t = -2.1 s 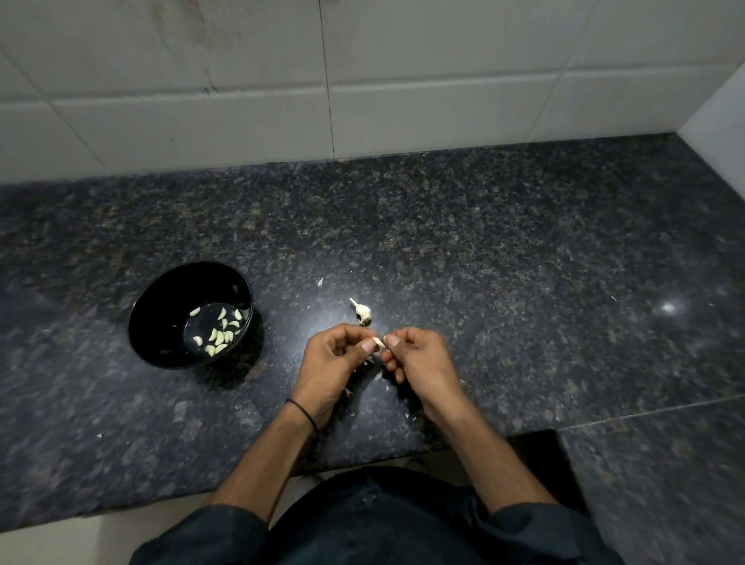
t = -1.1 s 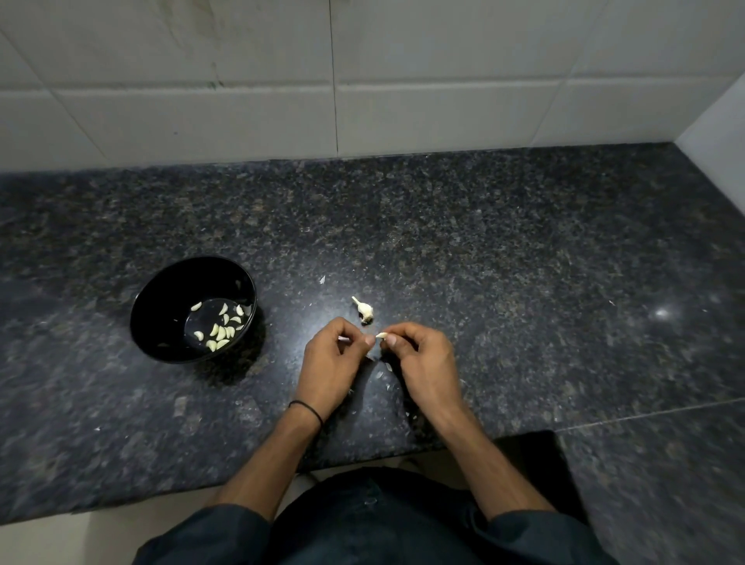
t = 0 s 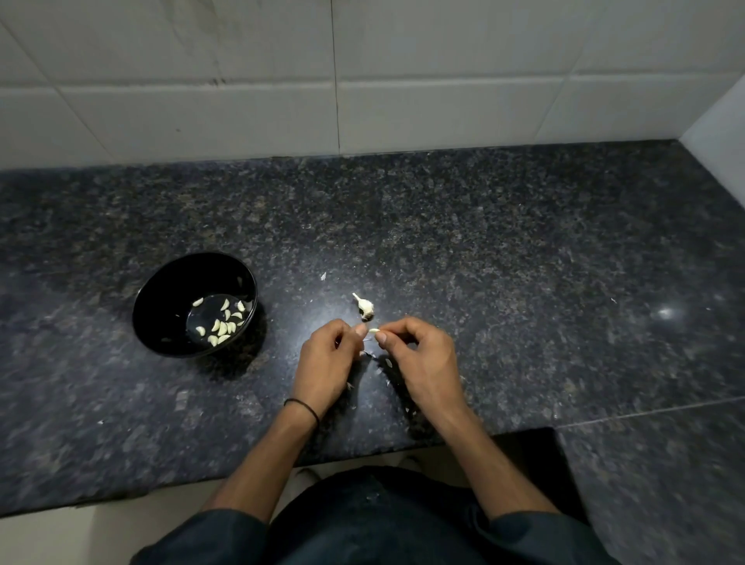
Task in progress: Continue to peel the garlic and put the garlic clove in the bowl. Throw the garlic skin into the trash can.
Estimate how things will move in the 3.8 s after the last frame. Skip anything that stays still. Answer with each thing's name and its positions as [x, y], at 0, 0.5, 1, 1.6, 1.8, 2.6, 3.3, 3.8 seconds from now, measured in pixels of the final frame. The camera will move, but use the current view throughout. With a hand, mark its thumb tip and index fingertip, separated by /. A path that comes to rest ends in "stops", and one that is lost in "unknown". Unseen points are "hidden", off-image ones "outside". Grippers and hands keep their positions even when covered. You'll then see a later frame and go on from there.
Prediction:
garlic clove: [375, 331] [350, 332] [318, 338] stops
garlic skin scraps: hidden hidden hidden hidden hidden hidden [421, 359] [425, 382]
left hand: [362, 326]/[359, 349] [345, 336]/[350, 332] [314, 339]/[319, 329] [336, 386]/[340, 373] [340, 400]/[343, 383] [353, 387]/[360, 374] [338, 383]/[351, 386] [344, 371]/[346, 374]
right hand: [380, 332]/[379, 334] [383, 339]/[373, 331] [369, 363]/[356, 347] [416, 381]/[403, 376] [417, 374]/[405, 378] [411, 380]/[398, 369] [423, 358]/[422, 342] [426, 385]/[432, 369]

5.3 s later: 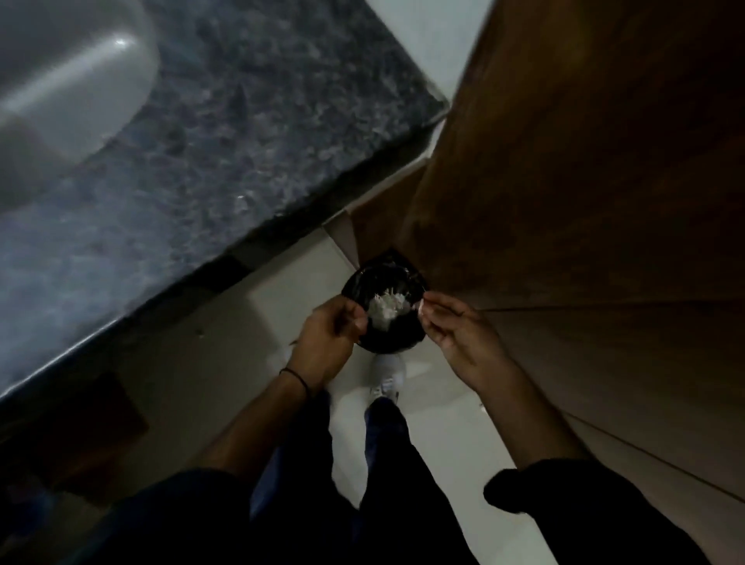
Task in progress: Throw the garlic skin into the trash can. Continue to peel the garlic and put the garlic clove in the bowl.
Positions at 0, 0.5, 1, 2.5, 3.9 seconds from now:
garlic skin scraps: [421, 308] [404, 308] [398, 306] hidden hidden
left hand: [353, 328]/[361, 328] [372, 309]/[376, 310] [364, 308]/[369, 306] outside/[144, 533] outside
right hand: [423, 313]/[422, 296] [405, 315]/[406, 305] [402, 312]/[397, 315] [196, 532]/[191, 517] outside

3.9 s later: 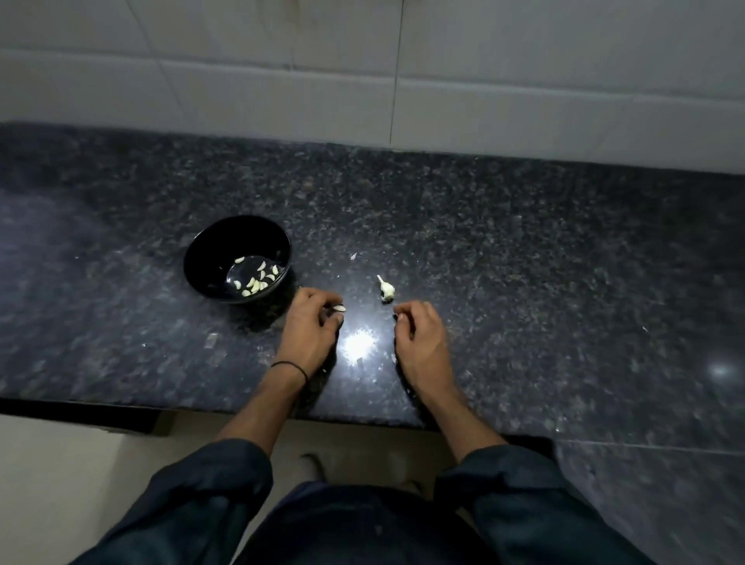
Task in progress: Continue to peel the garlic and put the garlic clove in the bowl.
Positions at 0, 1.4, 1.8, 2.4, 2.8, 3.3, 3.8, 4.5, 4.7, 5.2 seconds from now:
partial garlic bulb with stem: [387, 290] [383, 289] [368, 297] [372, 303] [375, 304] [381, 298] [366, 288] [348, 290] [345, 295] [382, 293]
left hand: [337, 319]/[341, 306] [325, 336]/[339, 328] [348, 303]/[356, 295] [372, 306]/[375, 292] [375, 309]/[377, 296] [384, 306]/[382, 295] [367, 295]/[371, 280] [356, 297]/[357, 292] [355, 292]/[354, 293] [384, 290]/[384, 289]
right hand: [404, 317]/[395, 314] [383, 293]/[382, 284] [374, 300]/[374, 295] [382, 297]/[378, 298] [388, 296]/[381, 294] [400, 291]/[386, 292] [383, 280]/[372, 283] [369, 292]/[365, 301] [367, 290]/[361, 301] [395, 288]/[386, 298]

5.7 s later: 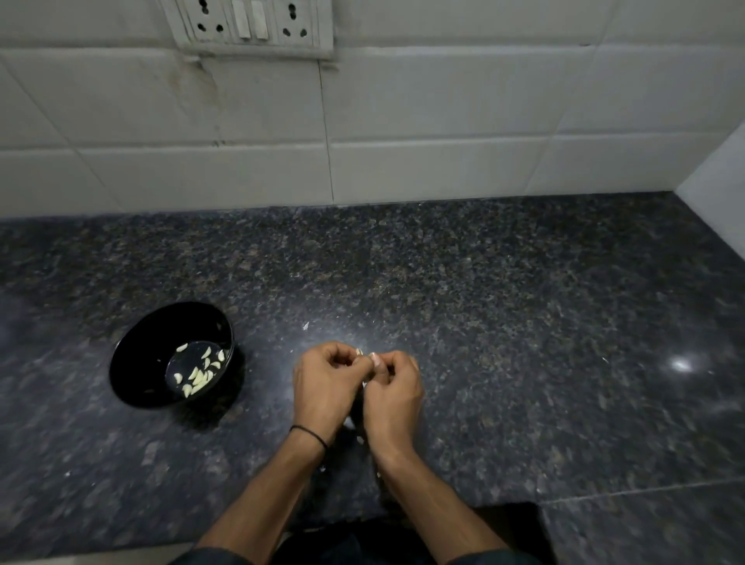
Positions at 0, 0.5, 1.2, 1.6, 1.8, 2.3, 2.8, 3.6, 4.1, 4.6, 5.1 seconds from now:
partial garlic bulb with stem: [364, 362] [359, 376] [344, 359] [337, 350] [320, 356] stops
garlic clove: hidden [382, 352] [372, 359] [384, 365] [380, 366] [364, 382] [362, 378] [367, 381] [369, 373] [370, 372] [356, 366]
left hand: [369, 360]/[364, 365] [354, 368]/[356, 370] [334, 343]/[331, 343] [341, 355]/[338, 344] [339, 360]/[342, 341] [357, 381]/[358, 374] [355, 381]/[356, 379] [359, 384]/[363, 390] [360, 379]/[364, 387] [356, 375]/[362, 387] [345, 370]/[358, 377]
right hand: [380, 358]/[374, 369] [388, 343]/[375, 357] [377, 351]/[370, 365] [387, 357]/[381, 371] [386, 361]/[382, 372] [367, 379]/[362, 378] [365, 374]/[363, 385] [370, 388]/[366, 387] [370, 373]/[367, 377] [381, 384]/[373, 380] [382, 363]/[377, 367]

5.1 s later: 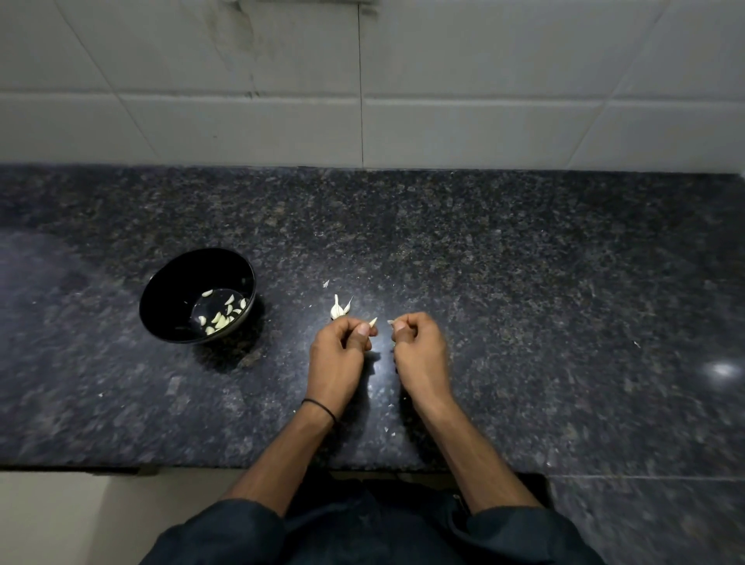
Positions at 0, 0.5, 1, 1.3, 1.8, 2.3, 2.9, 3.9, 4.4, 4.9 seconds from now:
left hand: [361, 326]/[373, 334] [356, 331]/[359, 344] [367, 333]/[374, 349] [380, 329]/[382, 339] [377, 333]/[373, 342] [373, 324]/[370, 336] [369, 327]/[370, 339] [366, 318]/[375, 311] [375, 325]/[386, 315] [370, 322]/[378, 311]
right hand: [398, 322]/[393, 326] [373, 321]/[375, 335] [384, 319]/[387, 342] [391, 316]/[395, 339] [388, 312]/[391, 339] [388, 308]/[382, 336] [387, 314]/[380, 343] [382, 316]/[376, 326] [386, 317]/[384, 343] [384, 318]/[380, 332]

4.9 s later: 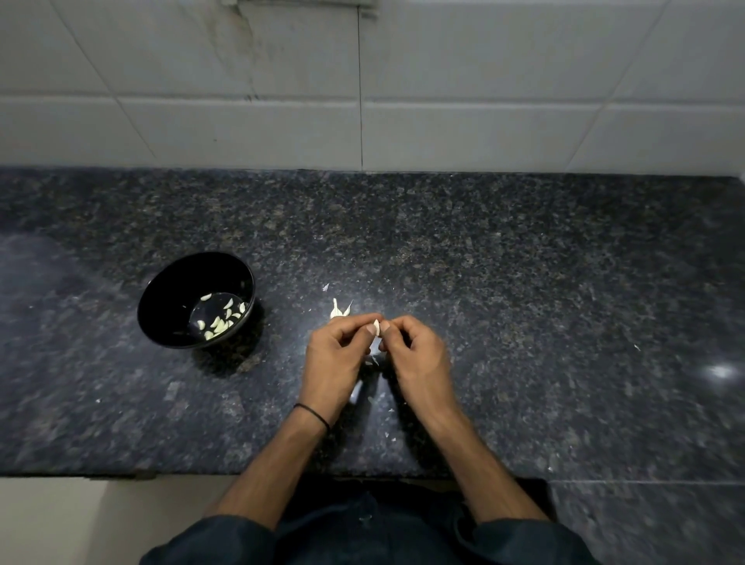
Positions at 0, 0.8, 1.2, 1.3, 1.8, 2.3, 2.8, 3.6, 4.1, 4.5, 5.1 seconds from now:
left hand: [370, 326]/[378, 316] [374, 334]/[379, 320] [367, 329]/[375, 322] [367, 326]/[374, 325] [363, 324]/[370, 334] [364, 324]/[369, 341] [363, 327]/[368, 343] [375, 332]/[378, 332] [377, 330]/[381, 335] [372, 327]/[375, 333] [374, 331]/[377, 328]
right hand: [385, 322]/[380, 337] [388, 323]/[379, 334] [382, 329]/[375, 333] [381, 328]/[375, 334] [378, 332]/[374, 336] [377, 336]/[377, 336] [377, 335]/[376, 334] [387, 328]/[386, 337] [388, 326]/[387, 334] [390, 327]/[386, 331] [385, 335]/[380, 335]

